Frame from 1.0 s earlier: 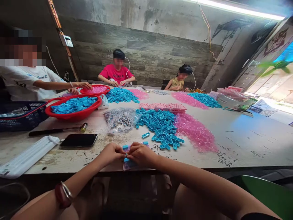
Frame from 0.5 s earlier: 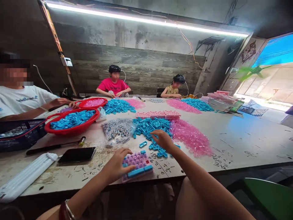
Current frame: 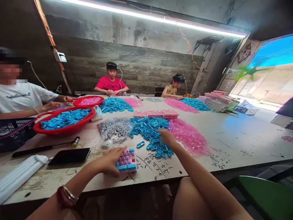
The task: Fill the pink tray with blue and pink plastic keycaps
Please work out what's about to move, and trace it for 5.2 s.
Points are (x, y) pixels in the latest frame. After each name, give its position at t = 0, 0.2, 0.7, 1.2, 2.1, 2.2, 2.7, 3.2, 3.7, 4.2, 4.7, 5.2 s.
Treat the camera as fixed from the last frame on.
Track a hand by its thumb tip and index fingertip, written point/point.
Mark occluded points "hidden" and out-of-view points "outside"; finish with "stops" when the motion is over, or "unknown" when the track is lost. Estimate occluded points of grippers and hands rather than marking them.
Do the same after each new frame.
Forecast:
pink tray filled with blue and pink keycaps: (123, 161) (118, 160) (117, 161) (117, 161) (117, 161) (117, 161) (117, 161) (116, 164) (115, 165) (112, 164) (108, 168) (114, 164)
left hand: (119, 176)/(127, 148) (120, 161)/(124, 144) (111, 143)/(116, 140) (114, 141)/(117, 139) (125, 150)/(129, 148) (123, 151)/(129, 149) (123, 153)/(127, 150) (123, 152)/(126, 148) (123, 152)/(126, 146) (122, 152)/(124, 146) (123, 153)/(126, 148) (123, 156)/(127, 152)
right hand: (163, 136)/(156, 131) (171, 137)/(164, 133) (167, 150)/(163, 148) (161, 147)/(158, 145) (142, 160)/(140, 159) (140, 159)/(138, 158) (131, 153)/(129, 148) (125, 154)/(129, 151) (125, 156)/(129, 151) (126, 157)/(128, 152) (126, 158)/(129, 152) (130, 153)/(132, 149)

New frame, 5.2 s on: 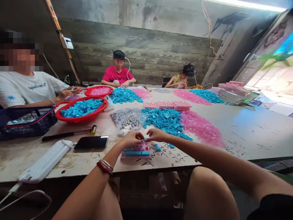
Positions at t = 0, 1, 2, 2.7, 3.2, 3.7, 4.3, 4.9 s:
pink tray filled with blue and pink keycaps: (136, 150) (139, 147) (138, 146) (138, 146) (138, 146) (137, 147) (141, 147) (139, 147)
blue plastic keycap: (157, 147) (159, 151) (159, 147) (158, 148) (157, 147) (157, 147) (157, 144) (146, 147)
left hand: (141, 143)/(144, 140) (146, 148)/(150, 149) (146, 148)/(149, 151) (146, 149)/(149, 152) (145, 149)/(149, 151) (145, 149)/(149, 152) (149, 145)/(152, 146) (142, 145)/(147, 144)
right hand: (146, 142)/(147, 138) (158, 148)/(155, 145) (162, 151)/(156, 145) (162, 152)/(156, 146) (161, 153)/(155, 146) (161, 153)/(155, 146) (160, 149)/(153, 141) (150, 150)/(147, 148)

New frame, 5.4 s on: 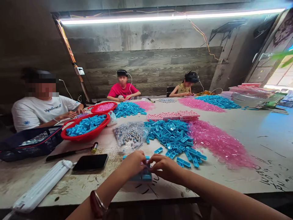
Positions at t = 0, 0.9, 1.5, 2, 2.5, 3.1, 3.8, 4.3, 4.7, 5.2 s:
pink tray filled with blue and pink keycaps: (136, 170) (137, 170) (136, 170) (136, 168) (136, 168) (137, 169) (137, 169) (136, 168) (139, 169) (148, 159)
left hand: (145, 166)/(146, 167) (148, 171)/(148, 171) (150, 172)/(148, 171) (150, 173)/(148, 172) (149, 174)/(147, 170) (148, 173)/(148, 166) (149, 174)/(148, 167) (149, 172)/(148, 166) (140, 185)/(146, 152) (151, 177)/(145, 142)
right hand: (152, 171)/(150, 177) (154, 184)/(144, 173) (153, 185)/(147, 175) (160, 188)/(156, 182) (169, 174)/(169, 173) (149, 169)/(155, 177) (149, 171)/(153, 181) (149, 172)/(154, 180) (155, 171)/(160, 175) (152, 170)/(152, 179)

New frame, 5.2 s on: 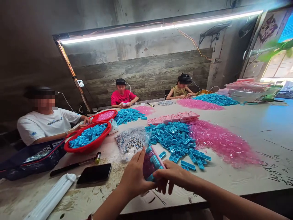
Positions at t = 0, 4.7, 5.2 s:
pink tray filled with blue and pink keycaps: (152, 165) hidden (169, 147)

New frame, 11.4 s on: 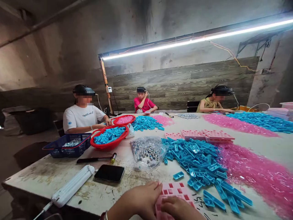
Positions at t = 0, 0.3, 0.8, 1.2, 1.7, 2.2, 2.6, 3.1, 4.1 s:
empty pink keyboard tray: (174, 199) (179, 205) (175, 203) (175, 203) (175, 203) (175, 203) (175, 203) (176, 206) (176, 209)
left hand: outside/(163, 191) outside/(171, 182) unknown
right hand: outside/(161, 219) (200, 195)/(190, 181) (197, 180)/(190, 169) (197, 184)/(191, 172) (212, 167)/(209, 160) (204, 166)/(201, 161) (193, 199)/(178, 193) outside/(173, 204) outside/(184, 213)

